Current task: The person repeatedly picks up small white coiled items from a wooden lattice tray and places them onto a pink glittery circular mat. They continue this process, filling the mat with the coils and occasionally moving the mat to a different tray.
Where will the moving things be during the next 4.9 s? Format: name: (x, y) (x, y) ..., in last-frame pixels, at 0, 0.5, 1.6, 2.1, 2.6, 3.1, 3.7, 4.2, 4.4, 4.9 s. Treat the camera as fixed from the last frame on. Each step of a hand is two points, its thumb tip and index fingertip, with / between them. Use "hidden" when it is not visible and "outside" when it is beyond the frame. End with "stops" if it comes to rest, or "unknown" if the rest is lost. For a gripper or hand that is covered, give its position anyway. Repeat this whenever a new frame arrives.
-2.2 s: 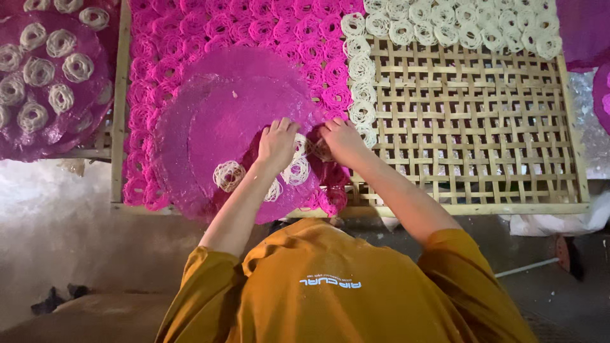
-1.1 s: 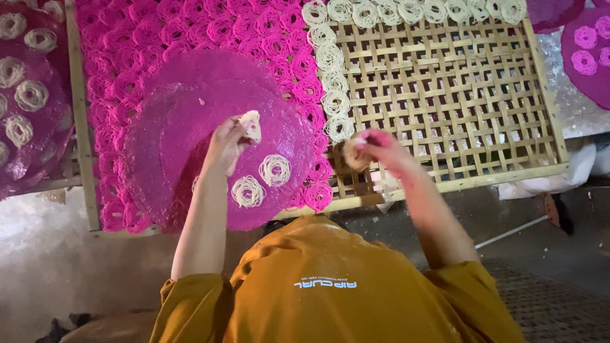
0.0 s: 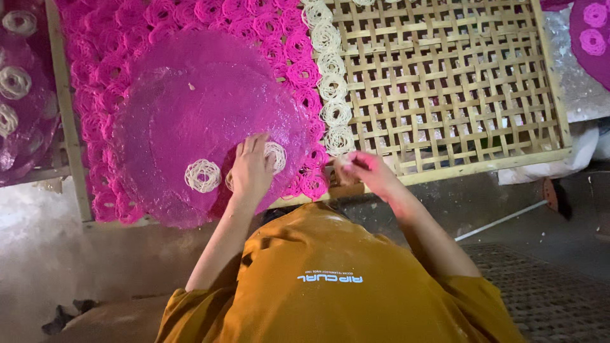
round pink glittery mat: (227, 138) (227, 138) (227, 138) (227, 138) (225, 144) (217, 136) (245, 102) (224, 119) (222, 114) (211, 97)
white noodle coil: (273, 157) (273, 157) (280, 163) (282, 162) (282, 161) (252, 129) (299, 99) (336, 12) stops
left hand: (276, 155)/(270, 133) (263, 154)/(257, 147) (287, 169)/(273, 154) (206, 178)/(189, 177) (206, 172)/(193, 174) (240, 133)/(244, 128) (208, 118)/(199, 119) (168, 174)/(165, 176) (196, 185)/(188, 185) (239, 150)/(235, 140)
right hand: (347, 167)/(342, 164) (343, 165)/(343, 156) (284, 158)/(285, 160) (292, 153)/(292, 154) (298, 162)/(302, 155) (259, 134)/(259, 125) (310, 84)/(305, 87) (338, 11)/outside (339, 9)/outside (299, 77)/(300, 67)

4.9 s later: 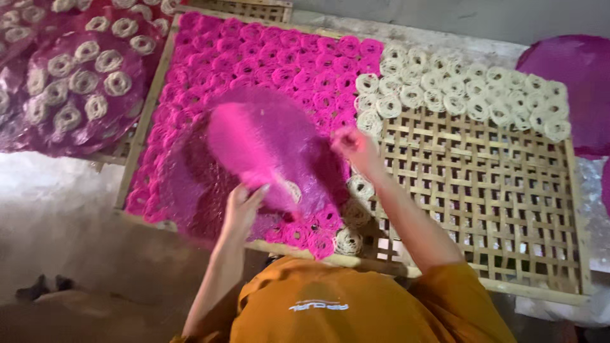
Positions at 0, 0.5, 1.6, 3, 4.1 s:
round pink glittery mat: (264, 152) (299, 146) (261, 167) (311, 149) (277, 162)
white noodle coil: (291, 191) (322, 187) (391, 122) (389, 127) (389, 127)
white noodle coil: (245, 202) (245, 202) (245, 202) (321, 176) (398, 159)
left hand: (265, 189)/(264, 180) (302, 185)/(310, 179) (204, 194)/(213, 185) (294, 186)/(303, 179) (230, 191)/(232, 177)
right hand: (338, 145)/(341, 137) (326, 180)/(320, 176) (396, 113)/(396, 113) (334, 172)/(328, 172) (394, 154)/(394, 153)

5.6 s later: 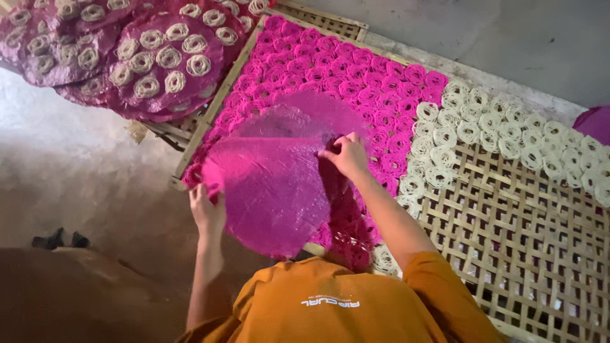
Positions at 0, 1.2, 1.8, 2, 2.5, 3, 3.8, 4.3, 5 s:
round pink glittery mat: (269, 192) (304, 156) (507, 64) outside outside outside hidden hidden hidden
round pink glittery mat: (295, 124) (287, 158) (583, 83) outside outside outside hidden hidden hidden
pink mat with white coils: (164, 63) (164, 63) (164, 63) (164, 63) (164, 63) (164, 63) (164, 63) (164, 63) (186, 61)
left hand: (219, 190)/(206, 178) (210, 183)/(204, 174) (254, 197)/(252, 191) (280, 206)/(278, 199) (316, 171)/(316, 163) (335, 181)/(337, 175) (238, 223)/(235, 216) (152, 269)/(147, 259) (166, 140)/(174, 135)
right hand: (323, 155)/(338, 143) (352, 125)/(369, 114) outside outside outside outside (372, 222)/(373, 206) (230, 117)/(228, 107) (200, 90)/(201, 92)

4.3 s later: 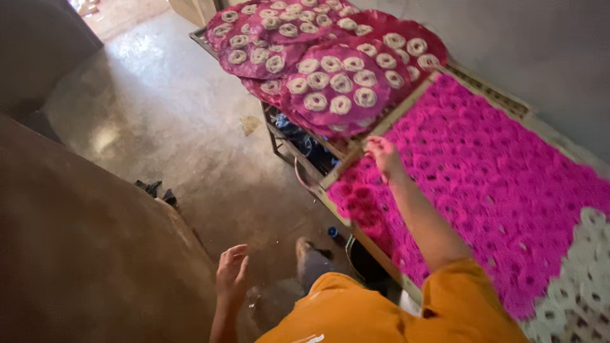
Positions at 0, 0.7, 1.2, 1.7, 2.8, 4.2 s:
pink mat with white coils: (338, 88) (342, 86) (346, 112) (346, 118) (346, 96) (343, 92)
stack of pink mats with white coils: (300, 21) (300, 21) (300, 21) (300, 21) (300, 21) (287, 37)
left hand: (247, 257)/(245, 245) (298, 146)/(303, 145) (301, 101)/(300, 89) (334, 89)/(335, 86) (341, 77)/(343, 71) (272, 33)/(271, 32)
right hand: (362, 147)/(362, 138) (340, 114)/(339, 116) (334, 150)/(335, 147) (372, 172)/(391, 174) (368, 148)/(383, 151) (314, 44)/(332, 44)

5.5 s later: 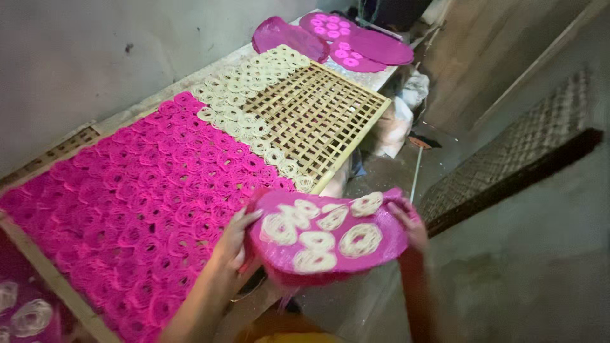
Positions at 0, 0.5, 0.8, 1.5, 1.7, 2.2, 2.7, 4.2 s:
stack of pink mats with white coils: (326, 232) (338, 128) (327, 143) stops
white noodle coil: hidden (354, 83) (354, 83) (326, 102) (316, 87) (247, 103) stops
white noodle coil: hidden (316, 105) (316, 105) (315, 135) (311, 130) (302, 115) (278, 115) (254, 103)
white noodle coil: hidden (333, 84) (333, 84) (333, 84) (333, 84) (333, 84) (333, 84) (289, 142)
left hand: (259, 212)/(264, 198) (296, 148)/(283, 141) (301, 173)/(281, 168) (292, 147)/(282, 151) (295, 142)/(286, 143) (295, 143)/(288, 141) (271, 135)/(253, 135) (276, 171)/(271, 168)
right hand: (391, 206)/(388, 199) (376, 102)/(376, 99) (354, 123)/(355, 117) (313, 134)/(308, 133) (292, 107)/(290, 110) (227, 117)/(217, 115) (248, 130)/(250, 139) (240, 112)/(233, 112)

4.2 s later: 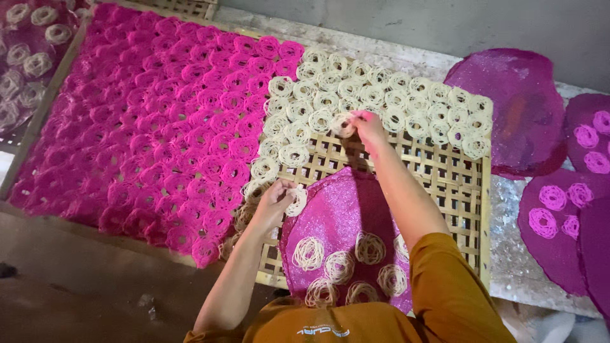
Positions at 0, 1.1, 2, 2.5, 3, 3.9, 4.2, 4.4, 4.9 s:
white noodle coil: (295, 200) (371, 135) (359, 132) stops
white noodle coil: (402, 248) (402, 248) (402, 243) (403, 241) (426, 192) (378, 136) stops
white noodle coil: (370, 248) (370, 248) (370, 248) (377, 252) (380, 242) (351, 176) (387, 162) (415, 144) (414, 147)
left hand: (294, 195)/(296, 188) (322, 186)/(320, 172) (352, 240)/(347, 228) (353, 242)/(353, 231) (359, 231)/(359, 228) (339, 176)/(339, 168) (377, 194)/(376, 170) (361, 217)/(365, 200) (331, 247)/(332, 231)
right hand: (346, 113)/(344, 106) (367, 124)/(370, 116) (387, 248)/(397, 237) (387, 254)/(393, 242) (429, 180)/(421, 180) (387, 138)/(388, 143) (386, 158)/(381, 153) (408, 134)/(407, 125) (412, 144)/(417, 133)

